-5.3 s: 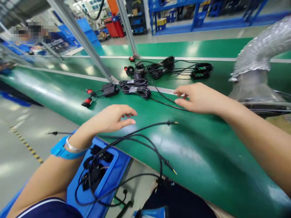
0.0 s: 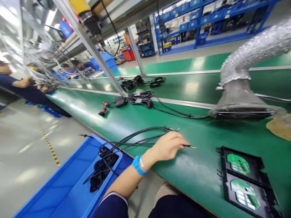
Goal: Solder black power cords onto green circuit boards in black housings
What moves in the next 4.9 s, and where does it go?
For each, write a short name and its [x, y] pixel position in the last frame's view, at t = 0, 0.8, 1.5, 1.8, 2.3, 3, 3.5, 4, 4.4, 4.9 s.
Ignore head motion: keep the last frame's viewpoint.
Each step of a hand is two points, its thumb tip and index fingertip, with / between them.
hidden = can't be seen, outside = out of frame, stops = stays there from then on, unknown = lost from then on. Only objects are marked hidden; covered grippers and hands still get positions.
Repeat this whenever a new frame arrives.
black power cord: hidden [170, 130] [156, 97] [208, 140] [218, 155] [231, 151] [234, 156] [232, 163] [231, 162] [229, 155]
black housing with green circuit boards: [245, 180] [226, 175] [205, 169] [221, 170] [244, 173] stops
soldering iron: hidden hidden hidden hidden [281, 172] [289, 170] outside outside outside [285, 191]
left hand: [180, 147]/[185, 146] [175, 133]/[175, 131] [157, 96]/[160, 99] [215, 141]/[219, 140] [228, 164]/[228, 157] [255, 158]/[241, 155] [254, 158]/[242, 159] [258, 158]/[243, 162] [249, 169]/[250, 171] [245, 155]/[240, 160]

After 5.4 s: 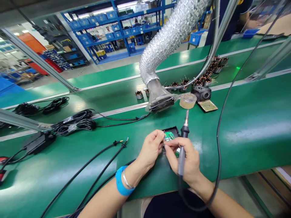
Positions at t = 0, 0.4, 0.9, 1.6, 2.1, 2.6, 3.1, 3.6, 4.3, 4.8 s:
black power cord: [159, 144] [166, 148] [152, 134] [157, 137] [158, 138] [159, 140] stops
black housing with green circuit boards: [171, 140] [171, 140] [174, 145] stops
soldering iron: [183, 148] [191, 141] [188, 135] [185, 135] [194, 129] [190, 140] [188, 140] [187, 140] [189, 139] [189, 138]
left hand: [168, 132]/[164, 140] [178, 146]/[173, 154] [152, 136]/[158, 132] [162, 139]/[165, 137] [162, 139]/[164, 138] [161, 140]/[163, 141] stops
right hand: [169, 146]/[171, 142] [175, 144]/[180, 138] [181, 137]/[180, 134] [178, 136]/[175, 132] [193, 136]/[184, 124] [183, 139]/[177, 138] [182, 139]/[175, 137] [181, 139]/[174, 137] [184, 138]/[178, 137] [182, 138]/[175, 137]

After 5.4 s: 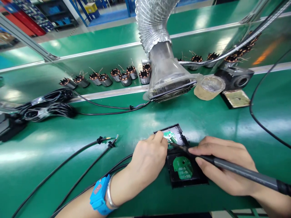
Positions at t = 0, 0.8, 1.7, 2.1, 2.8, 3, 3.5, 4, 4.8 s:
black power cord: [159, 144] [160, 144] [161, 144] [161, 144] [165, 145] stops
soldering iron: [221, 163] [224, 164] [221, 166] [226, 152] [201, 157] [201, 158] [235, 160] [229, 156] [229, 157]
left hand: [162, 144]/[162, 147] [163, 145]/[162, 147] [163, 146]/[162, 148] [163, 145]/[162, 147] [168, 148]/[168, 150] [167, 147]/[166, 150] stops
right hand: [200, 155]/[190, 153] [203, 156]/[193, 152] [206, 159]/[195, 156] [205, 147]/[200, 136] [184, 153]/[185, 143] [184, 153]/[183, 143] [221, 160]/[207, 154] [213, 158]/[202, 156] [214, 159]/[203, 156]

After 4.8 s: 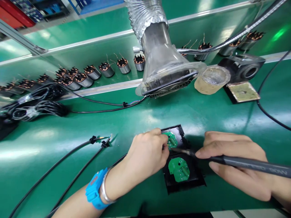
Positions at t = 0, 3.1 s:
black power cord: [163, 147] [146, 147]
left hand: [164, 145]/[162, 150] [165, 151]/[163, 148]

